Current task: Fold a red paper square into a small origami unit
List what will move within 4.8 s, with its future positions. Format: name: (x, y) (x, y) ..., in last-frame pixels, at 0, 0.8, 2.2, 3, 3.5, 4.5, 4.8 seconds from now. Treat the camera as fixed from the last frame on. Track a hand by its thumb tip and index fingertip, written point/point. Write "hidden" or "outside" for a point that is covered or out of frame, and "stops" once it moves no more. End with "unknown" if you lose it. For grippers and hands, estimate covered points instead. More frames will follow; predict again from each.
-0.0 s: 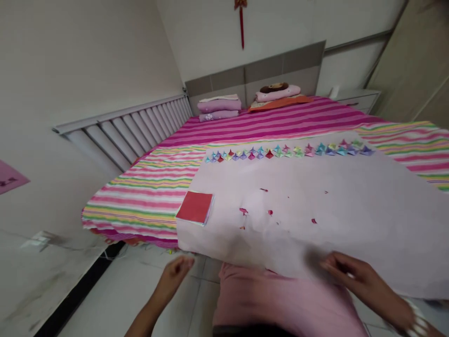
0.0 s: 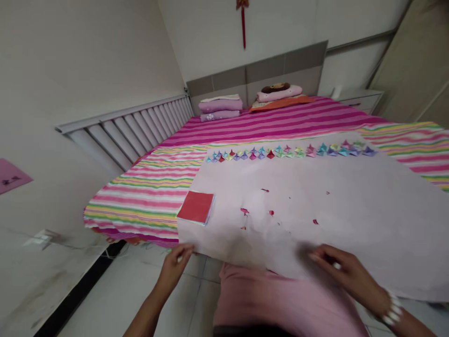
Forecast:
left hand: (191, 245)/(191, 241) (204, 221)/(198, 205) (197, 214)/(198, 207) (197, 212)/(197, 208) (198, 211)/(198, 209) (203, 224)/(198, 207) (203, 226)/(199, 207)
right hand: (311, 255)/(320, 268) (213, 224)/(208, 210) stops

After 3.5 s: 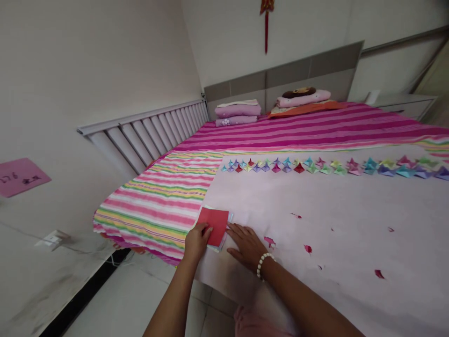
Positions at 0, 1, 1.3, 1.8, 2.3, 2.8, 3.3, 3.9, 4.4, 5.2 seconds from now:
red paper square: (213, 226) (213, 225) (213, 226) (213, 225) (214, 222) (208, 212) (241, 212) (268, 236) (248, 225) (283, 234)
left hand: (210, 228)/(210, 224) (215, 246)/(210, 223) (215, 249)/(211, 224) (215, 247)/(211, 224) (212, 240)/(212, 225) (201, 219)/(204, 222) (246, 227)/(249, 226) (262, 260)/(293, 300) (269, 258)/(255, 232) (259, 227)/(258, 225)
right hand: (228, 249)/(224, 230) (229, 248)/(225, 229) (229, 248)/(225, 229) (229, 248)/(225, 228) (230, 248)/(225, 228) (230, 248)/(226, 225) (280, 277)/(270, 257) unknown

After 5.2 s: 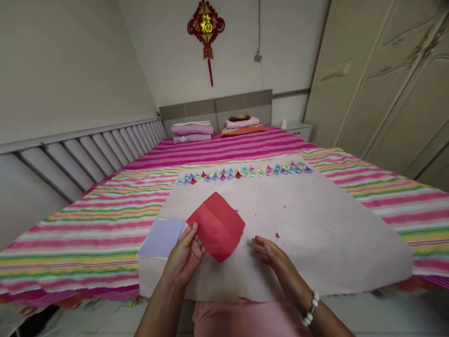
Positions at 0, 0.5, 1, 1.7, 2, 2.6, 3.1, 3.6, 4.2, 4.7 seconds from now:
red paper square: (217, 226) (245, 241) (235, 248) (241, 260) (244, 247) (235, 246) (236, 244) (255, 271) (254, 266) (252, 284)
left hand: (200, 224)/(200, 223) (225, 237)/(226, 228) (244, 272)/(240, 234) (235, 240)/(238, 242) (237, 241)/(244, 234) (239, 248)/(245, 240) (244, 251)/(244, 246) (259, 270)/(257, 260) (249, 268)/(245, 251) (249, 267)/(245, 272)
right hand: (265, 241)/(255, 237) (264, 243)/(256, 243) (251, 278)/(239, 274) (246, 265)/(250, 268) (252, 254)/(256, 260) (257, 268)/(252, 265) (253, 257)/(257, 249) (256, 254)/(252, 251) (257, 258)/(260, 259) (252, 260)/(259, 262)

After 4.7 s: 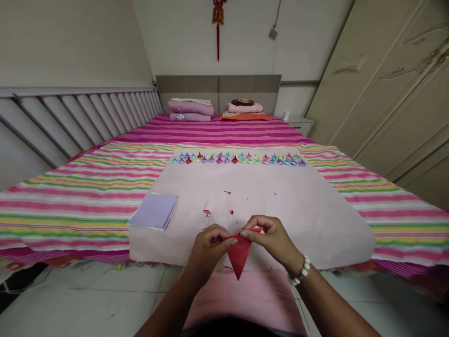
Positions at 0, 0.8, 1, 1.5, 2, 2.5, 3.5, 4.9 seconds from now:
red paper square: (239, 253) (237, 236) (240, 235) (239, 236) (239, 243) (242, 245) (235, 241) (232, 243)
left hand: (237, 240)/(232, 244) (232, 229)/(226, 242) (230, 230)/(225, 242) (230, 232)/(226, 242) (232, 235)/(227, 248) (234, 237)/(230, 249) (234, 235)/(236, 221) (231, 228)/(228, 225)
right hand: (241, 234)/(246, 236) (232, 237)/(232, 233) (235, 233)/(238, 236) (242, 224)/(242, 238) (245, 226)/(242, 233) (243, 231)/(243, 232) (238, 231)/(229, 227) (245, 238)/(235, 231)

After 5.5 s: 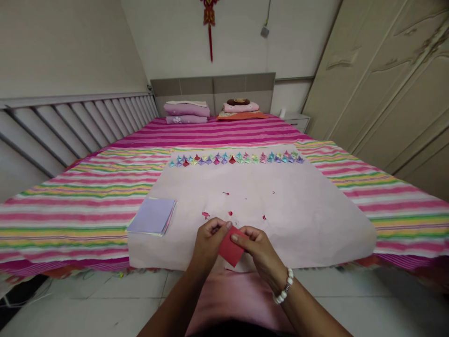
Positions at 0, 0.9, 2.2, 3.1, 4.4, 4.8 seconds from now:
red paper square: (232, 246) (233, 226) (234, 236) (230, 237) (235, 237) (234, 232)
left hand: (232, 222)/(229, 233) (229, 227)/(224, 240) (236, 237)/(228, 232) (233, 241)/(224, 221) (228, 244)/(232, 235) (225, 236)/(230, 233)
right hand: (232, 236)/(234, 240) (240, 229)/(239, 226) (243, 233)/(243, 224) (241, 237)/(242, 234) (245, 237)/(237, 228) (245, 239)/(241, 234)

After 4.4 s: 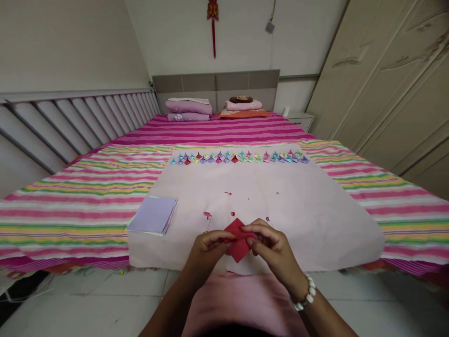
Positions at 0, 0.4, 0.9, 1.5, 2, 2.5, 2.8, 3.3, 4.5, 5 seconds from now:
left hand: (231, 246)/(235, 238) (227, 239)/(233, 235) (238, 240)/(232, 219) (235, 236)/(227, 237) (237, 239)/(242, 232) (238, 242)/(239, 228) (238, 240)/(241, 232) (238, 236)/(240, 240) (235, 232)/(230, 244) (235, 236)/(228, 250)
right hand: (248, 240)/(241, 230) (249, 242)/(245, 237) (238, 237)/(240, 232) (241, 231)/(247, 234) (244, 235)/(247, 215) (244, 242)/(242, 226) (244, 238)/(241, 234) (241, 237)/(243, 242) (248, 221)/(246, 235) (246, 225)/(242, 229)

